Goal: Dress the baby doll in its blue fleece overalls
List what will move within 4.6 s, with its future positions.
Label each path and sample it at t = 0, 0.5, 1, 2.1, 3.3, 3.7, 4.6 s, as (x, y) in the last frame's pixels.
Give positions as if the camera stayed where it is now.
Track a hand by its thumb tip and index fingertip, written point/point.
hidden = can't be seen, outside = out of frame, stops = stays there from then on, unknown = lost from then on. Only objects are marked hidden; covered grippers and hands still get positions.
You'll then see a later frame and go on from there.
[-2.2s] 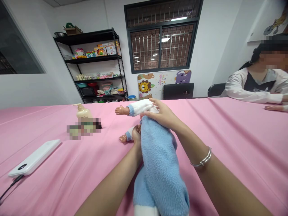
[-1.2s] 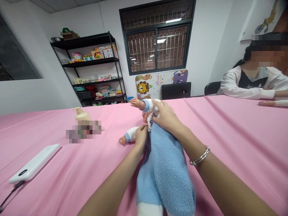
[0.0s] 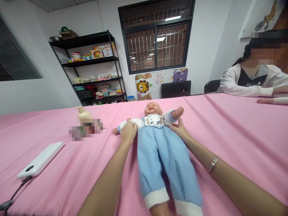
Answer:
left hand: (134, 124)/(130, 120) (132, 124)/(131, 121) (136, 126)/(133, 126) (144, 129)/(140, 135) (139, 126)/(139, 130) (137, 124)/(136, 129) (141, 127)/(135, 134)

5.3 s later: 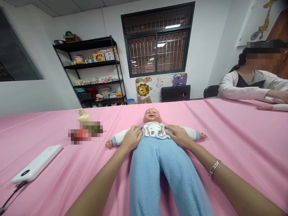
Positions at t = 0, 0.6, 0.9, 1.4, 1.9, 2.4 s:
left hand: (142, 132)/(143, 128) (143, 132)/(145, 126) (143, 131)/(144, 131) (142, 129)/(139, 132) (138, 129)/(142, 123) (145, 132)/(141, 139)
right hand: (166, 132)/(164, 127) (164, 130)/(163, 129) (164, 130)/(163, 128) (167, 129)/(171, 130) (176, 126)/(177, 128) (171, 130)/(172, 128)

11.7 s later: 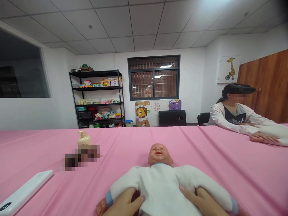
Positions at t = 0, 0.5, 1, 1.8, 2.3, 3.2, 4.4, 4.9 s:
baby doll: (163, 197) (159, 176) (155, 159) stops
left hand: (144, 196)/(142, 200) (146, 171)/(146, 173) (143, 154)/(142, 159) (131, 154)/(130, 159) (145, 159)/(141, 163) (139, 163)/(139, 163) (139, 160)/(142, 157) (137, 157)/(138, 162)
right hand: (181, 186)/(181, 190) (170, 166)/(168, 172) (166, 152)/(169, 161) (176, 159)/(175, 160) (166, 160)/(166, 152) (168, 160)/(166, 158) (168, 161)/(166, 158) (173, 159)/(173, 159)

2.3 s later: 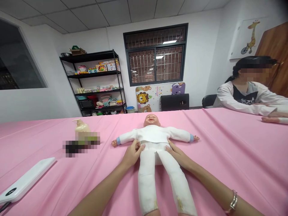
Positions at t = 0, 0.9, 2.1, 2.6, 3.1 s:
left hand: (144, 145)/(140, 149) (138, 148)/(138, 148) (138, 146)/(141, 143) (136, 143)/(137, 147) (140, 142)/(141, 143)
right hand: (166, 146)/(166, 137) (168, 145)/(166, 142) (168, 146)/(166, 142) (174, 143)/(174, 143) (175, 144)/(172, 143)

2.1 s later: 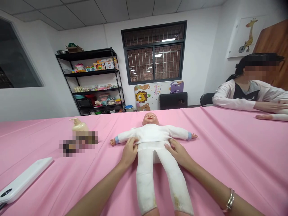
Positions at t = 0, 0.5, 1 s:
left hand: (137, 144)/(139, 141) (135, 142)/(136, 146) (138, 141)/(139, 142)
right hand: (166, 144)/(165, 141) (172, 142)/(172, 142) (173, 142)/(171, 141)

